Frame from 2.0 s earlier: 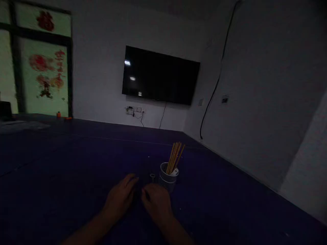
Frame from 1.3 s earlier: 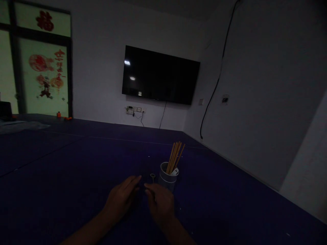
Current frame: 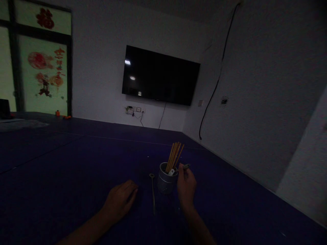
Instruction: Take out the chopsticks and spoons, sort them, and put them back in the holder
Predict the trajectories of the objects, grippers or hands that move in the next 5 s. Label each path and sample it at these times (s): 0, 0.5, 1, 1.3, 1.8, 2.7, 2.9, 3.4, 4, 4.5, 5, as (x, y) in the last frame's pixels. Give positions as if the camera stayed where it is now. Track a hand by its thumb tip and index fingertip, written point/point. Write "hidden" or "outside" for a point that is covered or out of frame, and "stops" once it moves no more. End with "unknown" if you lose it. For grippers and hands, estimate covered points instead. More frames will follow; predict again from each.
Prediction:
long thin metal spoon: (153, 193) (153, 193) (153, 193) (152, 185) (153, 184) (136, 181) (133, 185) (134, 187) (166, 165) (173, 169) (168, 169)
left hand: (136, 190)/(139, 191) (135, 191)/(137, 194) (135, 191)/(137, 195) (135, 192)/(137, 195) (135, 192)/(138, 195) (132, 189)/(142, 177) (130, 189)/(139, 178) (132, 195)/(140, 183) (135, 195)/(144, 179) (136, 196)/(146, 181) (136, 196)/(146, 182)
right hand: (181, 166)/(178, 169) (168, 176)/(170, 170) (152, 190)/(153, 197) (156, 193)/(154, 197) (156, 193)/(153, 197) (141, 188)/(135, 193) (136, 197)/(132, 192) (130, 207)/(126, 199) (170, 181)/(165, 177) (179, 173)/(174, 166) (168, 172)/(164, 167)

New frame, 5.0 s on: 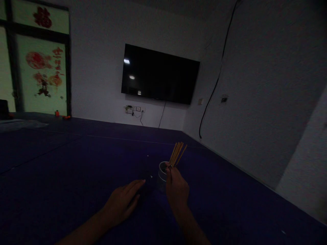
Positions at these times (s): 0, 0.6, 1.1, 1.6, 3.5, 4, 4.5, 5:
gray cylindrical utensil holder: (164, 176) (164, 176) (164, 176) (164, 176) hidden (184, 174) stops
bundle of wooden chopsticks: (176, 156) (176, 156) (176, 156) (176, 156) hidden (196, 158) stops
long thin metal spoon: (168, 168) (165, 160) (166, 159) (166, 159) hidden (182, 157) stops
white ceramic soup spoon: (171, 171) (171, 171) (171, 171) (171, 171) hidden (184, 167) stops
left hand: (136, 195)/(146, 181) (137, 196)/(146, 183) (138, 197)/(146, 183) (139, 199)/(135, 203) (137, 196)/(138, 200) (138, 194)/(141, 190) (137, 196)/(136, 200) (135, 196)/(139, 198)
right hand: (168, 171)/(164, 166) (165, 170)/(165, 170) (159, 177)/(160, 168) (136, 197)/(141, 204) unknown

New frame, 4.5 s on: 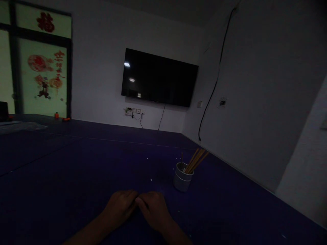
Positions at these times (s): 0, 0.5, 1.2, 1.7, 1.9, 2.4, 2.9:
gray cylindrical utensil holder: (183, 178) (183, 178) (184, 175) (181, 173) (164, 174) (144, 185) (141, 186)
bundle of wooden chopsticks: (195, 161) (195, 161) (195, 161) (191, 158) (172, 156) (148, 164) (144, 164)
white ceramic soup spoon: (184, 170) (184, 170) (184, 170) (181, 167) (173, 171) (149, 181) (146, 181)
left hand: (137, 200)/(136, 204) (134, 199)/(138, 202) (137, 199)/(140, 201) (137, 197)/(140, 196) (140, 199)/(140, 181) (143, 204)/(141, 177) (141, 198)/(138, 176)
right hand: (136, 198)/(138, 207) (137, 198)/(138, 207) (176, 172)/(202, 175) (174, 172)/(189, 168) (158, 177)/(172, 166) (140, 194)/(151, 172) (137, 197)/(149, 172)

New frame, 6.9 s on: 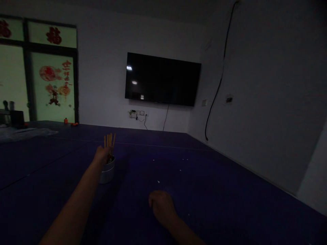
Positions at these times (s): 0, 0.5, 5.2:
bundle of wooden chopsticks: hidden (108, 148) (56, 196)

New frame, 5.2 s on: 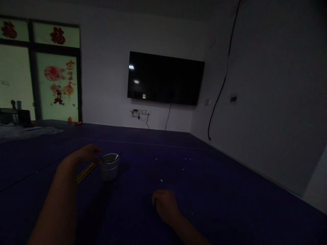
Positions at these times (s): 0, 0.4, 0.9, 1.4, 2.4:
flat-handled metal spoon: (119, 155) (119, 155) (119, 153) (119, 153) (115, 147)

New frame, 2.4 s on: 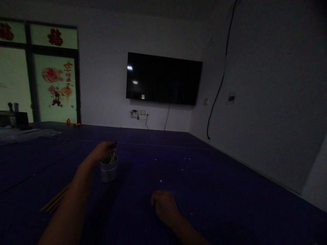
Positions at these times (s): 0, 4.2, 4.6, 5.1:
flat-handled metal spoon: (114, 148) (85, 185) stops
white ceramic soup spoon: (112, 159) (93, 182) stops
left hand: (115, 151)/(114, 152) (86, 141)/(83, 148) (147, 176)/(140, 194) (148, 211)/(149, 213)
right hand: (158, 203)/(150, 207) (157, 203)/(150, 208) (161, 196)/(155, 202) (160, 207)/(156, 216)

